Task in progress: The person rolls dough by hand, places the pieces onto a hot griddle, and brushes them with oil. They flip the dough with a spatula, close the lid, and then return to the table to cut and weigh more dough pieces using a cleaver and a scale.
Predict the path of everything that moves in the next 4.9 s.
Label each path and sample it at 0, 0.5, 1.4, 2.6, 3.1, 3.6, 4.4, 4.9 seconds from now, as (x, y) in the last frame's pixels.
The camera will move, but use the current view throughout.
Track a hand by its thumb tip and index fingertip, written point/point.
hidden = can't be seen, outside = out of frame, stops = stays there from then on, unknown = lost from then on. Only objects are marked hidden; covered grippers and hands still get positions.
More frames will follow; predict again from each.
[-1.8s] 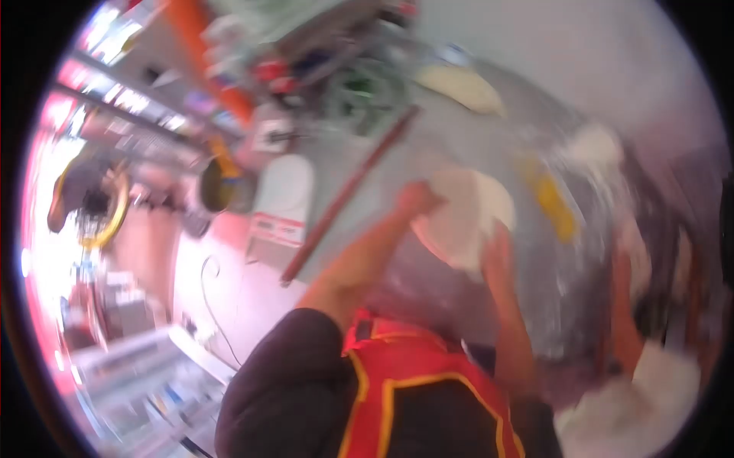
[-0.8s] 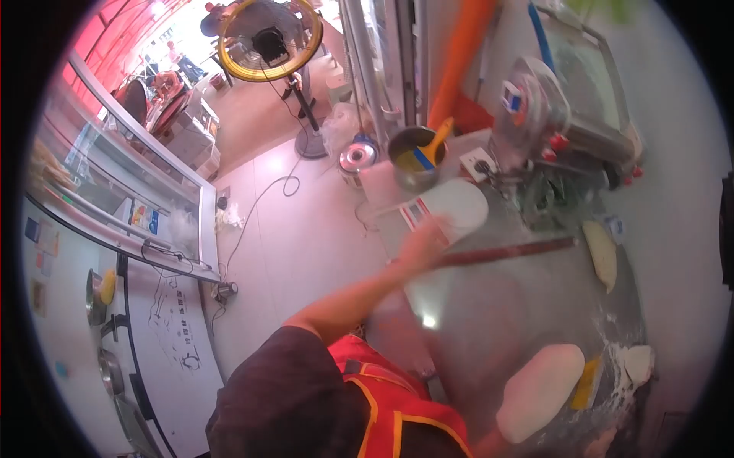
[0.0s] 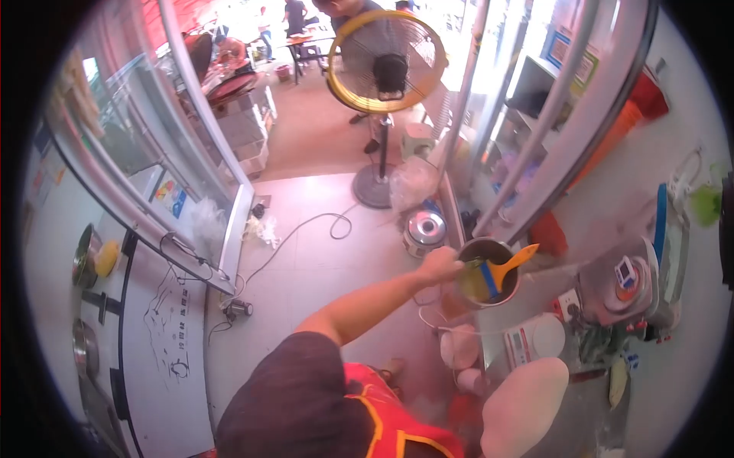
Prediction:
speckled round flat dough: (524, 408) (376, 274) (270, 88) (281, 39) (273, 36) (259, 39) hidden hidden
metal oil pot: (486, 273) (254, 236) (228, 121) (262, 59) (259, 62) (257, 59) (251, 61) (248, 62)
orange brush with blue band: (500, 270) (264, 230) (232, 115) (262, 56) (257, 59) (254, 56) (235, 57) (235, 57)
left hand: (457, 266)/(454, 268) (237, 247)/(238, 253) (217, 135)/(219, 138) (259, 68)/(260, 69) (259, 70)/(260, 72) (257, 67)/(259, 69) (240, 75)/(240, 78) (222, 85)/(219, 86)
right hand: (519, 372)/(533, 361) (363, 275)/(380, 262) (266, 89)/(268, 85) (280, 40)/(280, 39) (271, 36)/(270, 36) (255, 40)/(253, 40) (214, 86)/(212, 87) (223, 85)/(220, 86)

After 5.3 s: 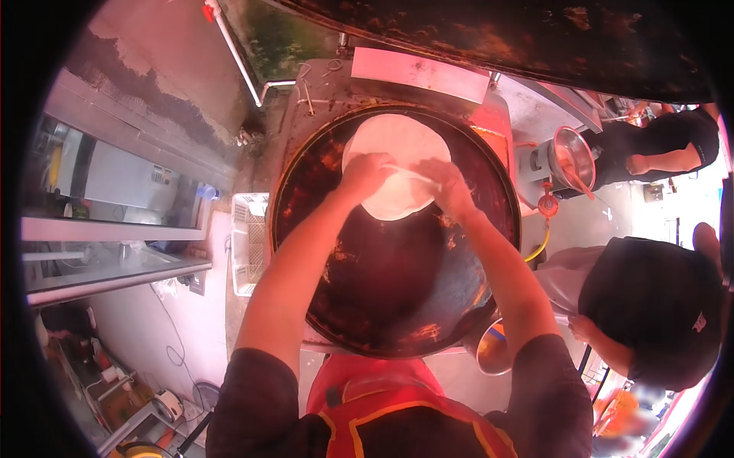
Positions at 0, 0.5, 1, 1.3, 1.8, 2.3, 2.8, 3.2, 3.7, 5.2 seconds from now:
round flat dough: (397, 151) (337, 245) (331, 261) stops
round flat dough: (397, 197) (397, 197) (397, 197) (409, 170) (403, 160) (414, 200) (430, 291) stops
speckled round flat dough: hidden hidden hidden hidden (405, 203) (405, 203) (399, 167) (401, 166) (465, 185) (458, 197)
left hand: (390, 172)/(392, 165) (292, 273)/(301, 270) (393, 232)/(393, 215) (403, 213)/(402, 201) (395, 176)/(389, 179) (404, 229)/(404, 229) (366, 181)/(355, 163) (362, 153)/(348, 145) (484, 222)/(486, 212) (425, 220)/(422, 188)
right hand: (429, 176)/(425, 164) (361, 293)/(350, 286) (434, 199)/(424, 189) (431, 193)/(428, 187) (427, 186)/(419, 168) (456, 227)/(450, 219) (434, 216)/(433, 201) (427, 190)/(427, 175) (452, 172)/(456, 165) (476, 215)/(484, 191)

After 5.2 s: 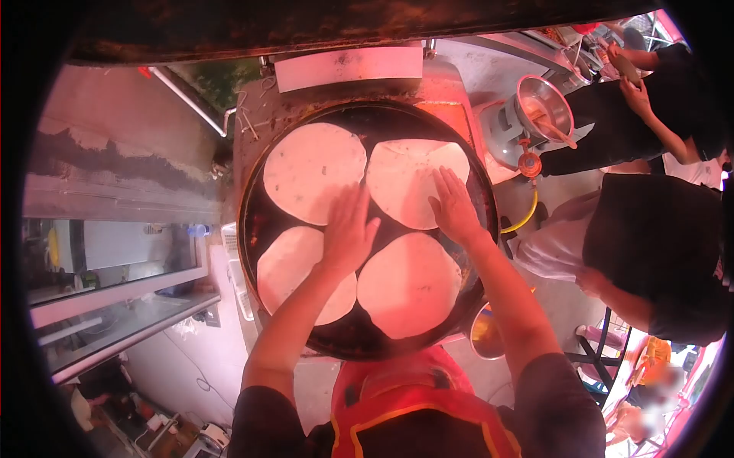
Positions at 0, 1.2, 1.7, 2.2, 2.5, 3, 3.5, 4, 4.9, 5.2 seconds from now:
metal oil pot: (487, 331) (487, 331) (487, 331) (487, 331) (487, 331) (487, 331) (487, 331) (509, 351) (513, 407) (357, 399)
orange brush with blue band: (496, 312) (496, 312) (496, 312) (496, 312) (496, 312) (496, 312) (496, 312) (507, 323) (550, 402) (407, 343)
left hand: (375, 220)/(363, 188) (305, 219)/(283, 196) (301, 273)/(274, 263) (363, 299)/(349, 268) (403, 314)/(389, 282) (301, 270)/(278, 254) (349, 310)/(338, 287) (473, 350)/(467, 350) (443, 363)/(435, 358) (313, 339)/(318, 336)
right hand: (435, 199)/(438, 172) (403, 196)/(417, 165) (301, 278)/(285, 256) (382, 261)/(399, 235) unknown

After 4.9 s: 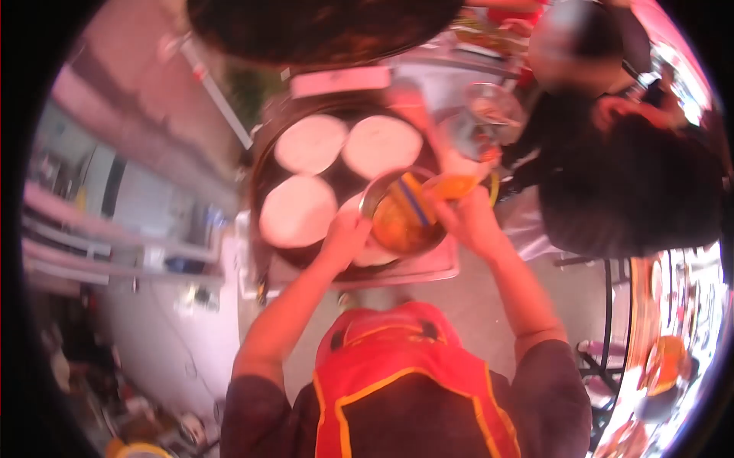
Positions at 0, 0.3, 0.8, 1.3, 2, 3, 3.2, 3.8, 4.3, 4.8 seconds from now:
metal oil pot: (404, 212) (307, 187) (221, 195) (210, 223) (215, 216) (248, 191) (250, 191) (258, 195) (273, 201) (233, 217)
orange brush with blue band: (430, 194) (347, 172) (318, 131) (296, 147) (310, 168) (410, 122) (368, 176) (337, 154) (362, 190) (359, 213)
left hand: (367, 221)/(366, 228) (282, 202)/(286, 205) (211, 233)/(214, 230) (206, 270)/(211, 266) (207, 262)/(212, 259) (228, 231)/(234, 227) (228, 232)/(234, 225) (241, 222)/(244, 223) (254, 221)/(257, 223) (216, 242)/(220, 240)
right hand: (427, 200)/(429, 188) (336, 163)/(338, 165) (315, 120)/(315, 124) (293, 139)/(289, 137) (300, 162)/(303, 162) (408, 125)/(405, 119) (365, 167)/(362, 158) (324, 138)/(325, 138) (361, 177)/(359, 179) (352, 204)/(352, 198)

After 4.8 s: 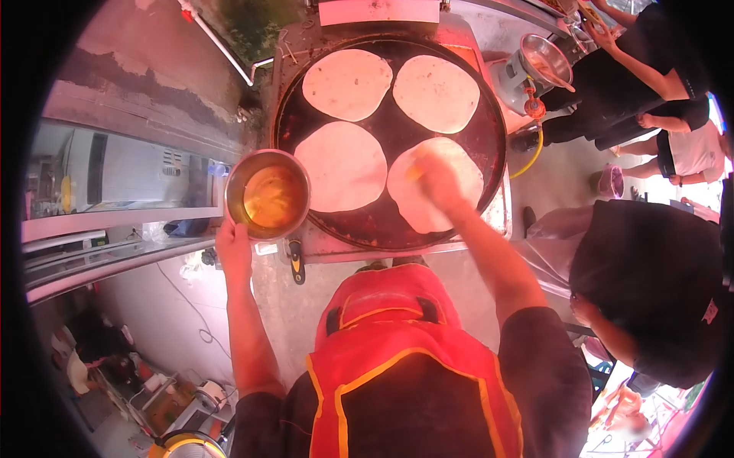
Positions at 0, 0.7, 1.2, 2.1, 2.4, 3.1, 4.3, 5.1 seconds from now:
metal oil pot: (267, 195) (271, 204) (268, 210) (237, 247) (247, 233) (364, 179) (456, 189) (432, 195)
orange brush with blue band: (416, 172) (400, 185) (335, 150) (398, 151) (347, 189) (416, 195) (472, 197) (449, 199)
left hand: (241, 226)/(246, 221) (243, 233)/(246, 234) (242, 242)/(245, 238) (223, 282)/(227, 279) (225, 266)/(230, 264) (322, 199)/(321, 208) (426, 212)/(427, 208) (403, 221)/(403, 221)
right hand: (419, 166)/(419, 159) (401, 188)/(401, 180) (337, 142)/(334, 147) (391, 143)/(392, 148) (341, 182)/(332, 181) (452, 194)/(454, 175) (571, 268)/(569, 270) (641, 146)/(644, 132)

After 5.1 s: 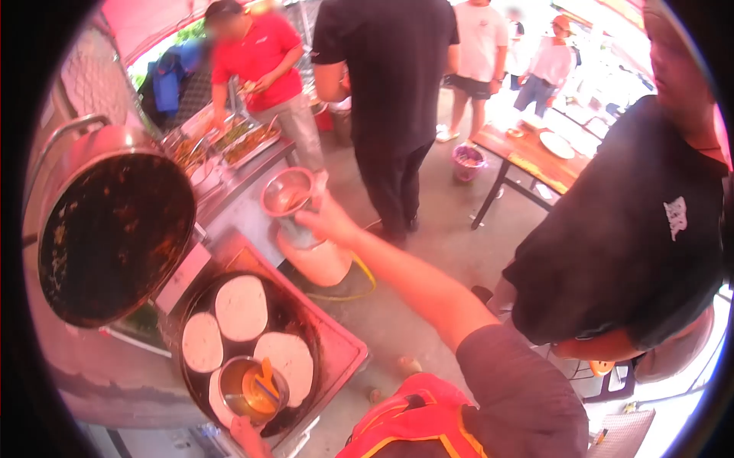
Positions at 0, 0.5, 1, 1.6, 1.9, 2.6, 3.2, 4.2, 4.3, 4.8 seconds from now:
metal oil pot: (252, 390) (248, 387) (244, 384) (241, 386) (245, 377) (238, 393) (233, 407) (233, 440) stops
orange brush with blue band: (267, 384) (263, 382) (259, 381) (258, 380) (257, 362) (250, 380) (243, 397) (243, 429) stops
metal slotted spatula tongs: hidden hidden hidden hidden hidden hidden (281, 288) (242, 301) (236, 299) (255, 323)

